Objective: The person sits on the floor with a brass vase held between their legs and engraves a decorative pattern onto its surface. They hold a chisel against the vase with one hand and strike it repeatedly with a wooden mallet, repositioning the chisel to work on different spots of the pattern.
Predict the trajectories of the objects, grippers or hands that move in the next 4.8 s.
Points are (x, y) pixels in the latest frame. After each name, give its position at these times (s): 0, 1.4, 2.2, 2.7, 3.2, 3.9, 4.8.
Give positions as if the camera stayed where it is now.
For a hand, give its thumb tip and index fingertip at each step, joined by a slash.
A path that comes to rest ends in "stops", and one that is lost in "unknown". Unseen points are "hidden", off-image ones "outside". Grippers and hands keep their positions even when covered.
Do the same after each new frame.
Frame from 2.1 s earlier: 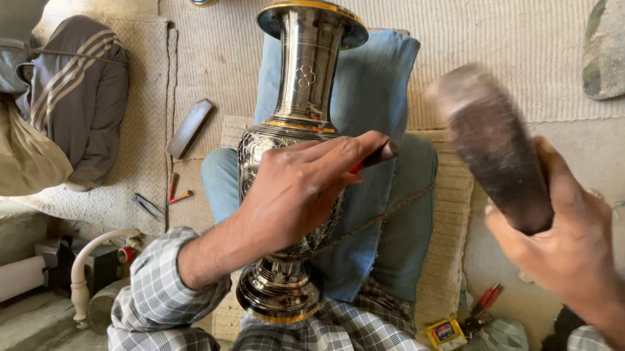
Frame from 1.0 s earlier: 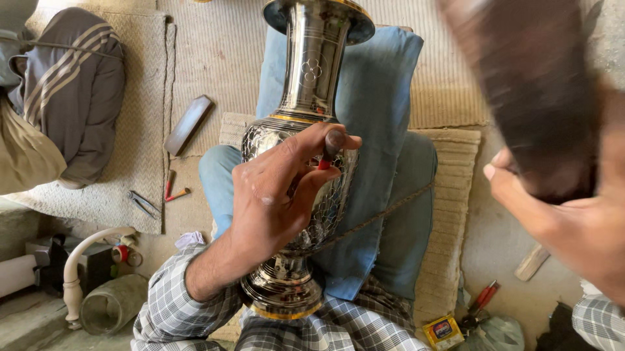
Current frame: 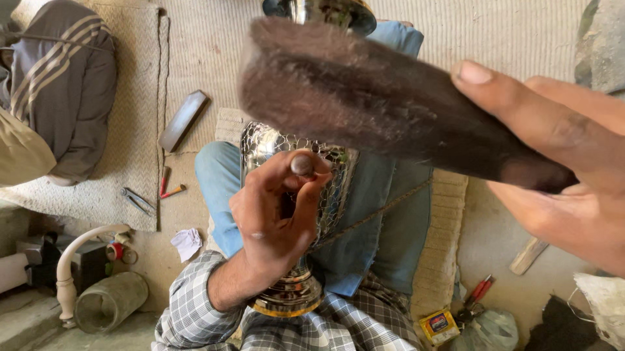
metal chisel with red band: (302, 171) (334, 168) (331, 171) (329, 172) (372, 186) (312, 177) (333, 178)
dark wooden mallet: (400, 107) (476, 134) (393, 157) (502, 113) (488, 177) (442, 199) (410, 151)
left hand: (315, 174)/(296, 159) (334, 175)/(345, 141) (321, 183)/(308, 174) (331, 178)/(332, 146) (360, 194)/(400, 168) (322, 182)/(307, 146) (335, 183)/(335, 159)
right hand: (508, 170)/(438, 98) (486, 193)/(515, 139) (489, 191)/(453, 109) (495, 193)/(507, 153) (440, 223)/(466, 186) (404, 227)/(428, 216) (484, 199)/(475, 122)

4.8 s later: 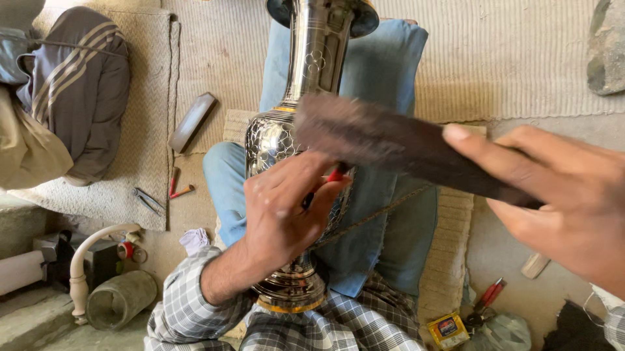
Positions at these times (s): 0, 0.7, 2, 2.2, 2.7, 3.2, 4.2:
metal chisel with red band: (337, 175) (374, 190) (335, 173) (324, 178) (315, 185) (346, 178) (371, 219)
dark wooden mallet: (415, 148) (501, 183) (460, 111) (441, 105) (401, 153) (451, 141) (443, 235)
left hand: (339, 180)/(338, 156) (360, 204)/(410, 171) (335, 177)/(345, 144) (327, 178)/(324, 155) (325, 180)/(308, 166) (337, 187)/(361, 154) (358, 236)/(410, 219)
right hand: (491, 196)/(480, 118) (434, 239)/(472, 199) (467, 196)/(484, 116) (474, 186)/(459, 99) (502, 191)/(444, 117) (483, 199)/(499, 121) (419, 250)/(446, 237)

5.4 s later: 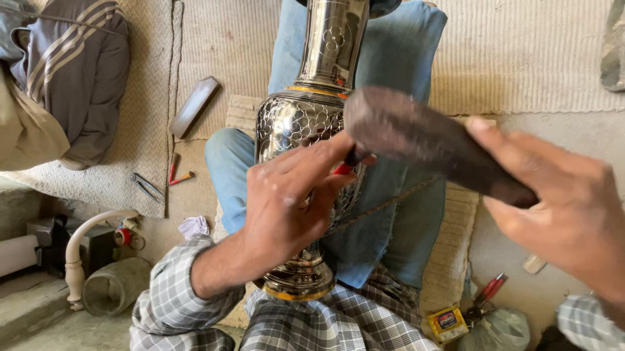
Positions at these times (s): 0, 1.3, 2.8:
metal chisel with red band: (345, 167) (379, 188) (365, 175)
dark wooden mallet: (437, 144) (556, 211) (531, 194)
left hand: (341, 170)/(360, 133) (363, 198)/(408, 164) (361, 186)/(394, 147)
right hand: (487, 188)/(510, 111) (472, 231)/(495, 221) (469, 223)/(529, 196)

